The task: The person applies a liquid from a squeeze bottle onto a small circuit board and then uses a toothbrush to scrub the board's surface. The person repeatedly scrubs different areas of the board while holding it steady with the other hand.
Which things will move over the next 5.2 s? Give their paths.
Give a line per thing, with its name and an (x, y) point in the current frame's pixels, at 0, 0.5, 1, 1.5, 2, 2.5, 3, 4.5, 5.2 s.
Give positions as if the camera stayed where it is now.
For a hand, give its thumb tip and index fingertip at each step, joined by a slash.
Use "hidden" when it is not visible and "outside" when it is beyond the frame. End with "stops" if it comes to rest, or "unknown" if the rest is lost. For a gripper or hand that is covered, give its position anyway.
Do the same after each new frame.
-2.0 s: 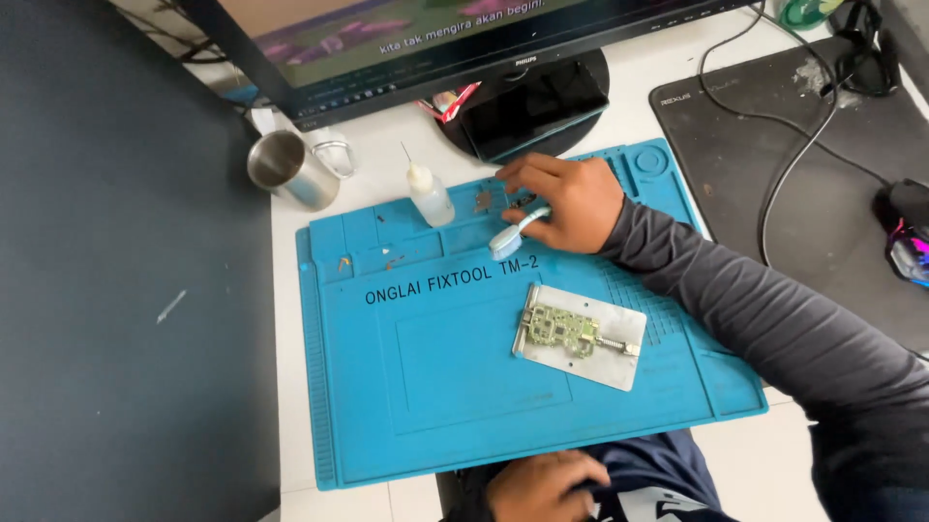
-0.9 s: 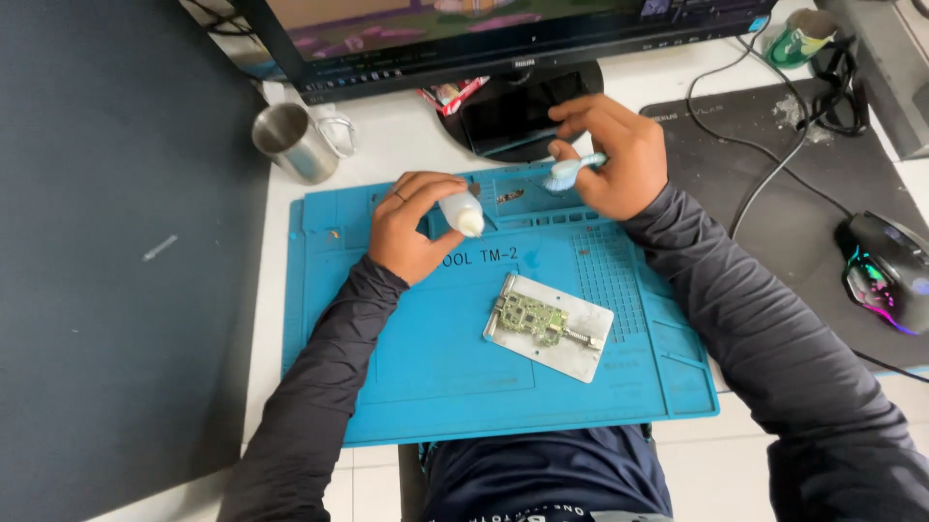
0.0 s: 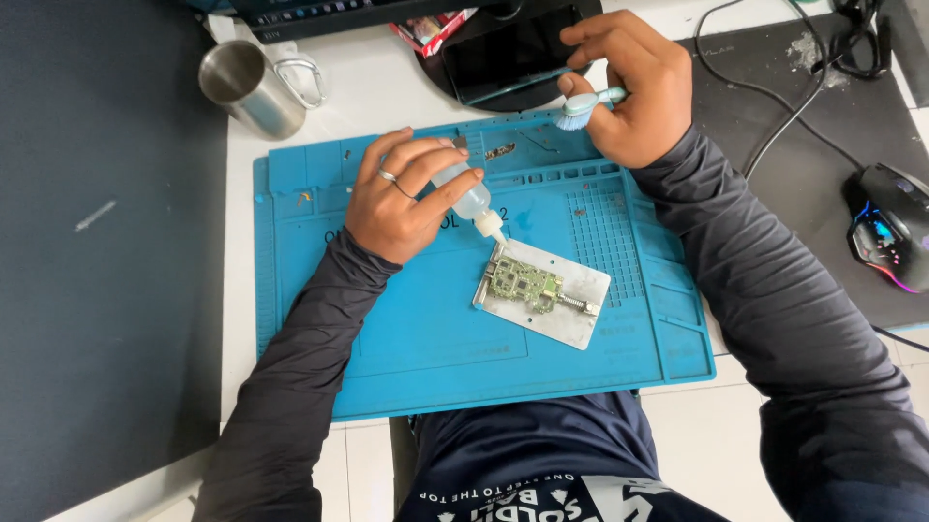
clear squeeze bottle with needle tip: (464, 193) (465, 193) (466, 199) (463, 199) (441, 189) (434, 180) (405, 152) (390, 96) (386, 92)
light green toothbrush: (613, 97) (610, 97) (610, 98) (611, 98) (608, 98) (603, 101) (534, 225) (543, 220) (539, 231)
left hand: (464, 177)/(480, 170) (463, 175)/(478, 170) (462, 175)/(478, 175) (461, 175)/(476, 175) (427, 162)/(454, 162) (400, 154)/(437, 149) (417, 168)/(400, 129) (414, 121)/(369, 68) (358, 106)/(356, 88)
right hand: (565, 75)/(575, 68) (564, 77)/(574, 72) (565, 77)/(576, 70) (566, 78)/(573, 69) (563, 75)/(573, 70) (559, 81)/(567, 77) (504, 261)/(540, 239) (513, 280)/(547, 243) (512, 288)/(546, 251)

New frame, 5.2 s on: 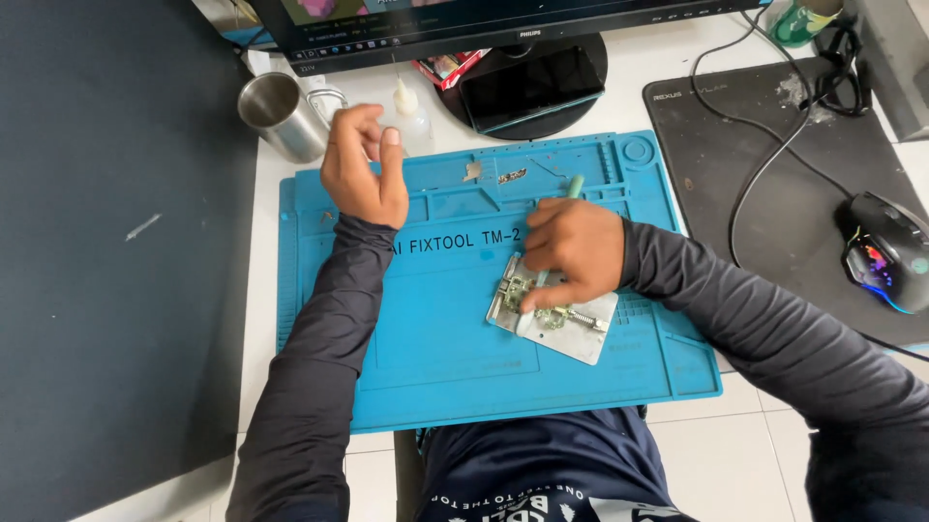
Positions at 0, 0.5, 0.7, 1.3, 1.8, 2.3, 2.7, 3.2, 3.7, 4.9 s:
light green toothbrush: (552, 249) (564, 239) (552, 250) (554, 244) (555, 235) (556, 238) (563, 228) (556, 247) (557, 236) (580, 218)
left hand: (388, 130)/(387, 114) (522, 206)/(494, 220) (521, 206)/(517, 211) (526, 212)/(513, 226) (523, 210)/(483, 234) (520, 207)/(485, 233) (520, 204)/(487, 232) (520, 204)/(487, 231) (520, 206)/(487, 231) (509, 331)/(520, 275)
right hand: (525, 303)/(558, 269) (534, 283)/(566, 252) (527, 298)/(556, 263) (524, 285)/(563, 255) (526, 282)/(565, 250) (527, 281)/(566, 250) (532, 272)/(570, 242) (526, 292)/(566, 259) (529, 280)/(566, 250) (544, 256)/(587, 229)

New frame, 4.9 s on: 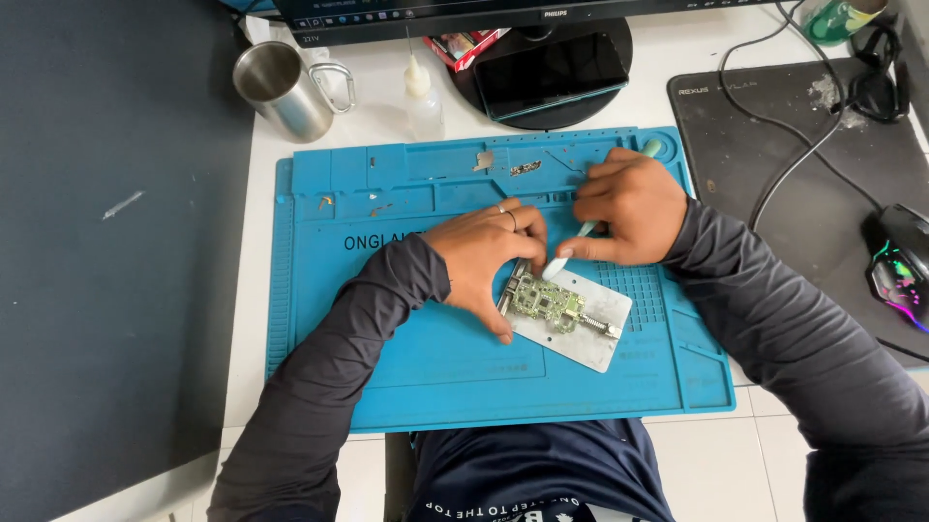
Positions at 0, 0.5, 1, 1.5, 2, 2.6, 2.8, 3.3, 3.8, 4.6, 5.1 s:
light green toothbrush: (595, 219) (591, 218) (577, 216) (566, 229) (571, 229) (570, 232) (583, 220) (588, 209) (587, 225) (587, 238) (607, 213)
green circuit board in metal holder: (563, 312) (556, 283) stops
left hand: (516, 336)/(529, 277) (518, 280)/(527, 250) (509, 287)/(541, 223) (514, 299)/(547, 206) (513, 302)/(554, 199) (516, 301)/(557, 200) (516, 299)/(557, 200) (516, 299)/(556, 200) (518, 285)/(550, 226) (530, 289)/(537, 247) (529, 290)/(535, 248)
right hand: (556, 258)/(602, 231) (551, 250)/(596, 232) (534, 249)/(582, 227) (524, 255)/(571, 239) (528, 253)/(572, 239) (530, 260)/(574, 239) (536, 256)/(578, 236) (542, 245)/(591, 226) (548, 259)/(592, 238) (553, 274)/(595, 248) (564, 257)/(607, 234)

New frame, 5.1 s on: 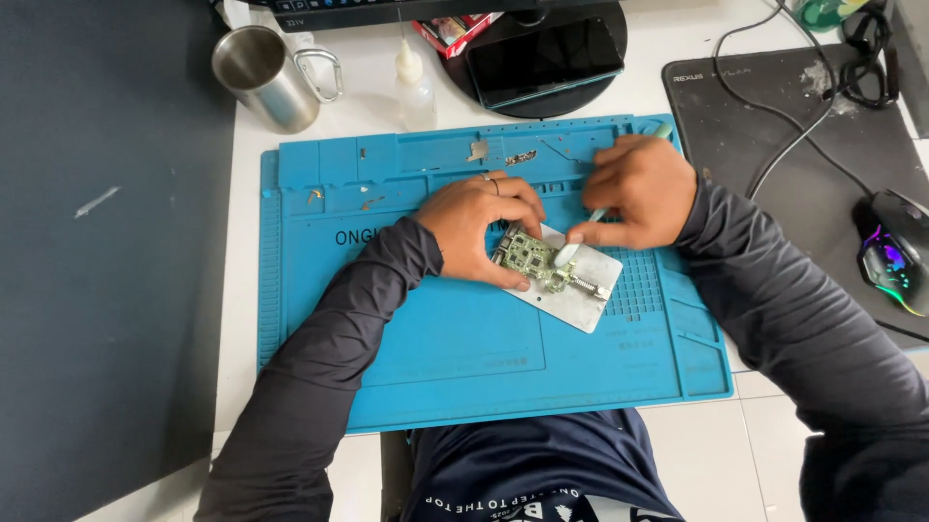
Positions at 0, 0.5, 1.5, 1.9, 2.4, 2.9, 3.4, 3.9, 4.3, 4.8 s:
light green toothbrush: (607, 203) (587, 227) (591, 225) (595, 221) (591, 218) (593, 214) (605, 201) (599, 211) (612, 200) (586, 233)
right hand: (564, 248)/(606, 224) (554, 263)/(600, 238) (556, 281)/(596, 241) (563, 288)/(602, 238) (551, 280)/(605, 232) (554, 277)/(606, 234) (561, 261)/(616, 220) (561, 270)/(616, 224) (570, 264)/(625, 220) (556, 296)/(605, 245)

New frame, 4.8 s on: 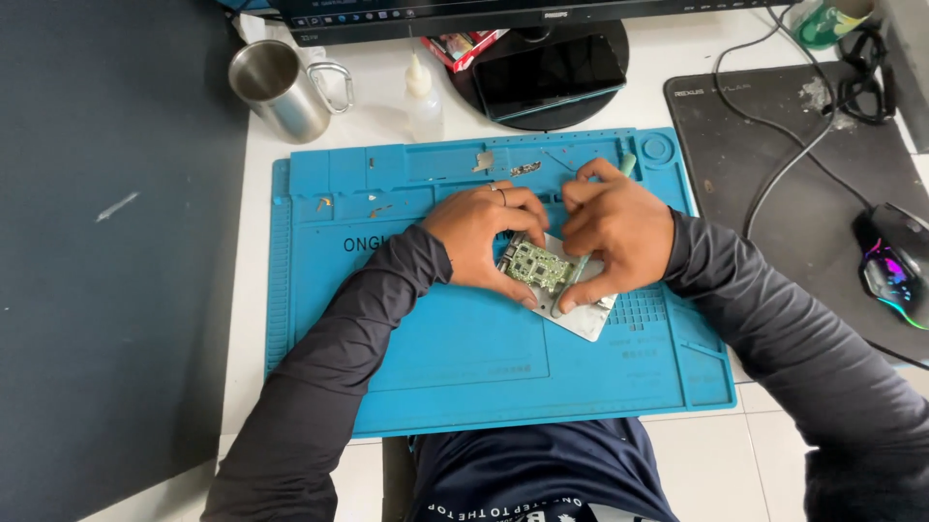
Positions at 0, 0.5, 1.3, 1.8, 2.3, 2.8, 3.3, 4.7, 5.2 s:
light green toothbrush: (589, 242) (608, 210) (581, 230) (586, 208) (583, 212) (580, 219) (587, 202) (574, 228) (593, 200)
left hand: (538, 298)/(538, 247) (536, 295)/(537, 249) (532, 294)/(537, 248) (529, 294)/(536, 248) (526, 299)/(543, 229) (525, 296)/(550, 218) (540, 265)/(544, 223) (532, 200)/(531, 236) (536, 201)/(528, 235)
right hand: (559, 304)/(608, 253) (566, 273)/(619, 232) (546, 289)/(597, 244) (541, 270)/(588, 231) (533, 263)/(587, 229) (528, 267)/(582, 234) (529, 254)/(580, 224) (519, 278)/(564, 242) (533, 251)/(579, 224)

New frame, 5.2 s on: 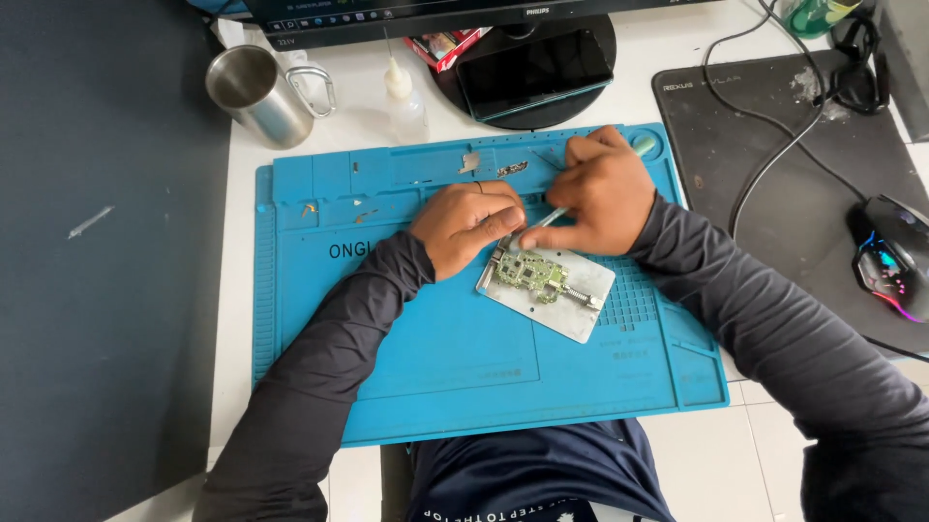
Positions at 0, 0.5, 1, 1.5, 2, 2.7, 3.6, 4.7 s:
light green toothbrush: (578, 202) (556, 233) (576, 202) (557, 236) (574, 205) (567, 221) (569, 209) (554, 225)
right hand: (518, 255)/(565, 226) (503, 288)/(545, 251) (517, 256)/(567, 229) (504, 292)/(548, 253) (516, 261)/(563, 229) (512, 271)/(556, 239) (508, 260)/(553, 230) (501, 273)/(542, 241)

